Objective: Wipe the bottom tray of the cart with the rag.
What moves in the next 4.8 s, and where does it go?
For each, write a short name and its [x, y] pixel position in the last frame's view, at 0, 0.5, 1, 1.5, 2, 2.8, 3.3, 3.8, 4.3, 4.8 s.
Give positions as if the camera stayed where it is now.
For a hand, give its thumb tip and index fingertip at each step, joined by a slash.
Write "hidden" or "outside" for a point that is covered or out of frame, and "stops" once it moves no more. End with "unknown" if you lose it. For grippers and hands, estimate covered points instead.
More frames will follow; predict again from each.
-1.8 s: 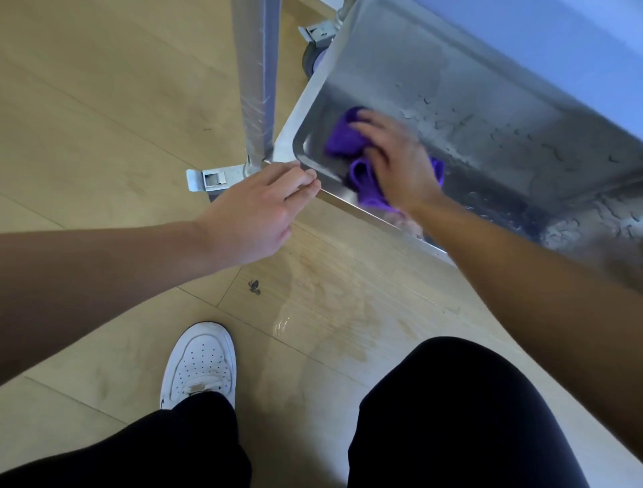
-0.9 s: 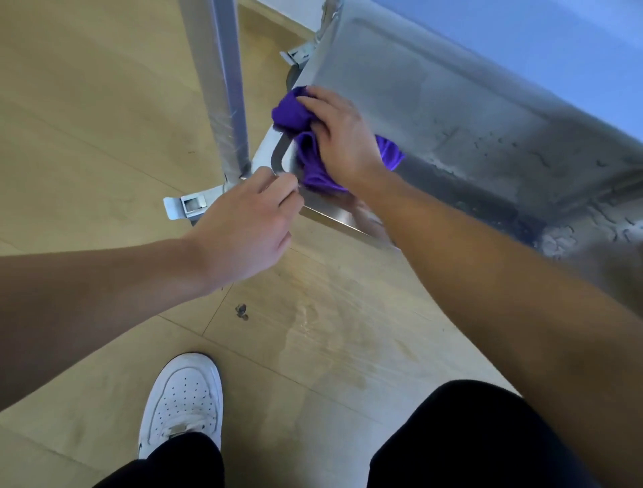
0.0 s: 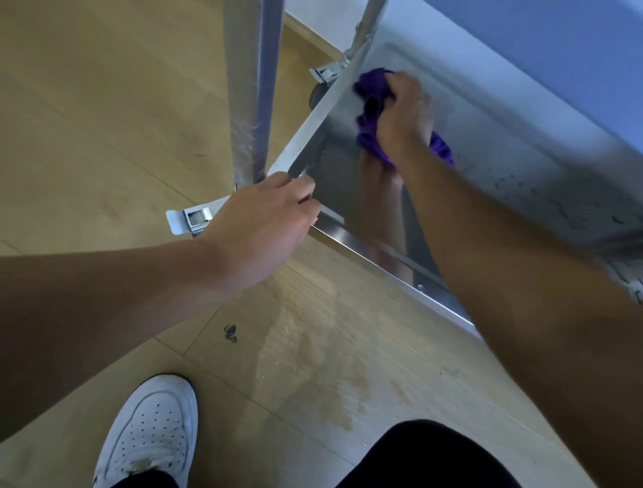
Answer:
purple rag: [390, 119] [375, 147] [353, 173] [393, 122] [387, 127] [399, 95] [373, 79] [379, 120] [384, 177] [396, 200]
left hand: [298, 218]/[299, 220] [301, 214]/[303, 209] [294, 211]/[299, 206] [288, 211]/[296, 213] [324, 194]/[323, 196] [314, 202]/[325, 192] [310, 204]/[328, 185] [306, 211]/[326, 186] [300, 211]/[315, 193] [313, 210]/[316, 193]
right hand: [393, 104]/[378, 87] [372, 135]/[358, 113] [351, 160]/[333, 139] [403, 101]/[388, 83] [394, 108]/[378, 89] [407, 75]/[390, 60] [380, 60]/[365, 50] [390, 105]/[376, 86] [396, 167]/[381, 145] [405, 190]/[391, 169]

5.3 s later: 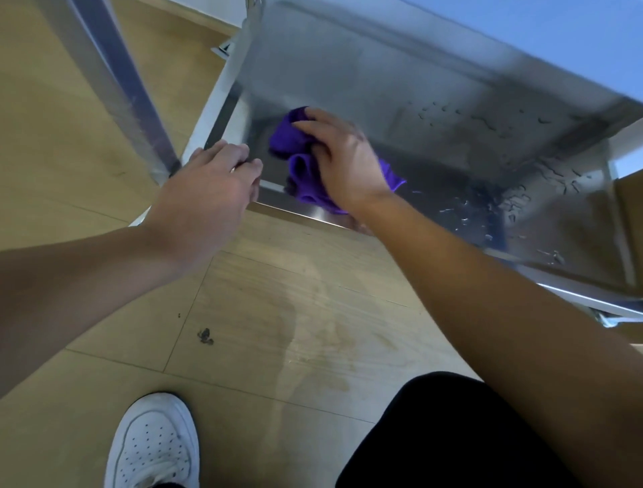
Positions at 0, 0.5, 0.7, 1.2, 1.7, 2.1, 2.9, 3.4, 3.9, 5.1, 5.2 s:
purple rag: [320, 161] [324, 167] [356, 178] [433, 203] [496, 221] [568, 242] [572, 243] [586, 229] [526, 223] [422, 186] [411, 171]
left hand: [244, 195]/[248, 185] [279, 190]/[275, 189] [339, 218]/[337, 214] [400, 235]/[389, 234] [434, 254]/[428, 248] [471, 265]/[478, 249] [461, 258]/[476, 251] [461, 258]/[475, 249] [478, 258]/[482, 248] [405, 153]/[409, 158] [400, 141]/[390, 144]
right hand: [322, 150]/[303, 132] [326, 152]/[309, 133] [356, 163]/[341, 142] [438, 191]/[426, 168] [508, 206]/[498, 185] [582, 228]/[577, 208] [597, 234]/[589, 207] [603, 210]/[610, 202] [532, 204]/[530, 182] [426, 157]/[441, 152] [417, 161]/[433, 153]

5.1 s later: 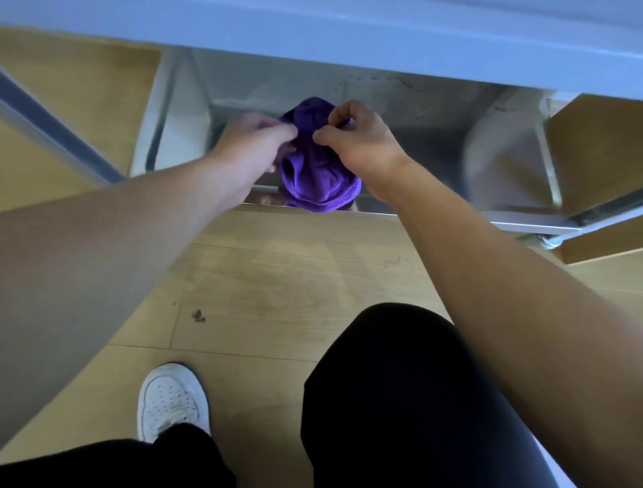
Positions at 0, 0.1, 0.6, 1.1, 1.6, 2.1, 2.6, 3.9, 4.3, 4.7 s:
purple rag: [318, 157] [301, 147] [291, 176] [289, 187] [285, 178] [287, 185] [288, 153] [401, 131] [369, 131] [310, 143]
left hand: [297, 134]/[295, 138] [285, 125]/[274, 130] [272, 171]/[251, 138] [272, 181]/[257, 173] [270, 148]/[261, 134] [267, 185]/[273, 148] [261, 152]/[258, 136] [286, 188]/[292, 189] [283, 193]/[290, 187] [289, 190]/[294, 187]
right hand: [315, 133]/[327, 126] [303, 139]/[314, 129] [308, 158]/[312, 136] [304, 166]/[313, 145] [292, 172]/[314, 176] [310, 180]/[312, 152] [338, 168]/[322, 157] [374, 151]/[388, 119] [359, 139]/[365, 104] [303, 158]/[300, 132]

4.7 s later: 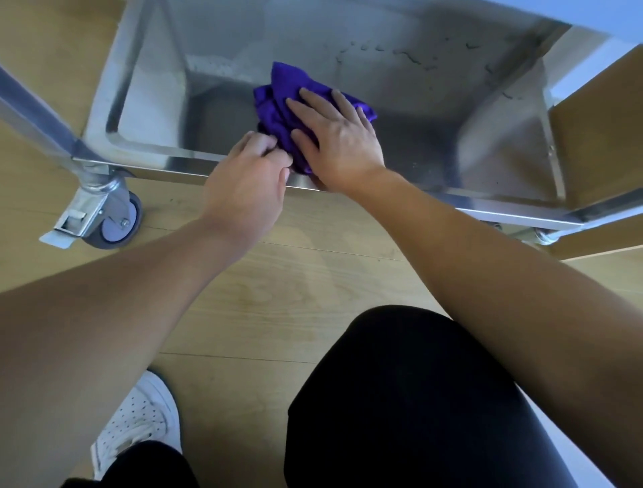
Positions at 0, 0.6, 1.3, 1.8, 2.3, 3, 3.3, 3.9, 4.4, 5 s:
purple rag: [303, 113] [520, 159] [521, 167] [415, 155] [274, 131] [197, 121] [159, 84] [373, 101] [532, 147] [520, 112]
left hand: [280, 165]/[284, 163] [377, 181]/[379, 184] [377, 182]/[378, 181] [320, 164]/[323, 155] [214, 164]/[214, 154] [138, 192]/[132, 153] [152, 186]/[139, 156] [334, 170]/[337, 157] [420, 179]/[421, 182] [426, 176]/[434, 169]
right hand: [295, 131]/[292, 100] [505, 164]/[511, 144] [506, 172]/[511, 155] [400, 168]/[400, 149] [260, 153]/[259, 128] [186, 148]/[178, 118] [146, 102]/[138, 74] [359, 111]/[360, 88] [526, 148]/[529, 131] [511, 111]/[512, 96]

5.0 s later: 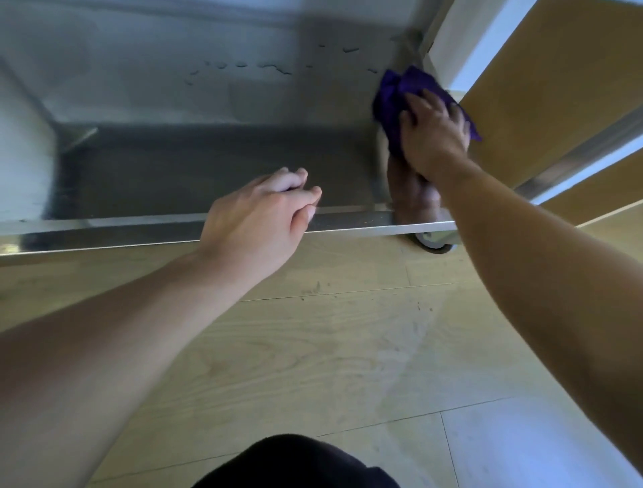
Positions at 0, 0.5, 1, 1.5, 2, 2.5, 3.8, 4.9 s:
purple rag: [416, 111] [354, 102] [285, 80] [370, 72] [399, 71] [349, 80] [403, 115] [313, 91]
left hand: [307, 200]/[322, 190] [296, 207]/[275, 180] [298, 206]/[277, 185] [301, 206]/[279, 184] [299, 207]/[281, 186] [297, 209]/[279, 185] [303, 209]/[285, 185] [178, 212]/[188, 185]
right hand: [405, 111]/[405, 95] [344, 108]/[342, 89] [271, 87]/[266, 65] [350, 66]/[351, 48] [391, 65]/[395, 49] [340, 81]/[338, 64] [389, 116]/[391, 98] [299, 95]/[302, 79]

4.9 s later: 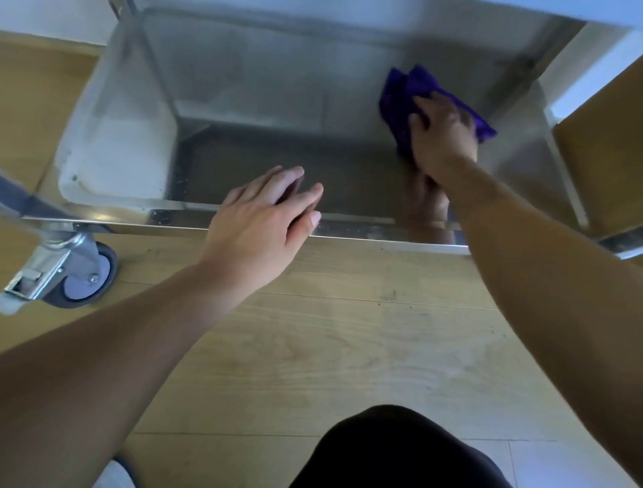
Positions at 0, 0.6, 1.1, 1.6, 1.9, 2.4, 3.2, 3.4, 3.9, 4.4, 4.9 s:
purple rag: [424, 111] [350, 83] [259, 78] [363, 65] [250, 58] [253, 69] [516, 169] [544, 183] [476, 191] [340, 183] [204, 182]
left hand: [312, 211]/[315, 187] [307, 209]/[311, 185] [243, 184]/[238, 162] [242, 182]/[239, 161] [241, 182]/[238, 159] [242, 185]/[239, 162] [389, 231]/[392, 217] [387, 227]/[391, 215] [257, 233]/[257, 219] [160, 248]/[167, 219] [94, 272]/[100, 226]
right hand: [411, 114]/[412, 98] [339, 86]/[338, 69] [248, 86]/[242, 70] [338, 62]/[342, 50] [251, 64]/[245, 48] [242, 76]/[236, 59] [502, 181]/[510, 159] [525, 192]/[534, 172] [460, 213]/[460, 190] [336, 209]/[336, 181] [193, 223]/[196, 184]

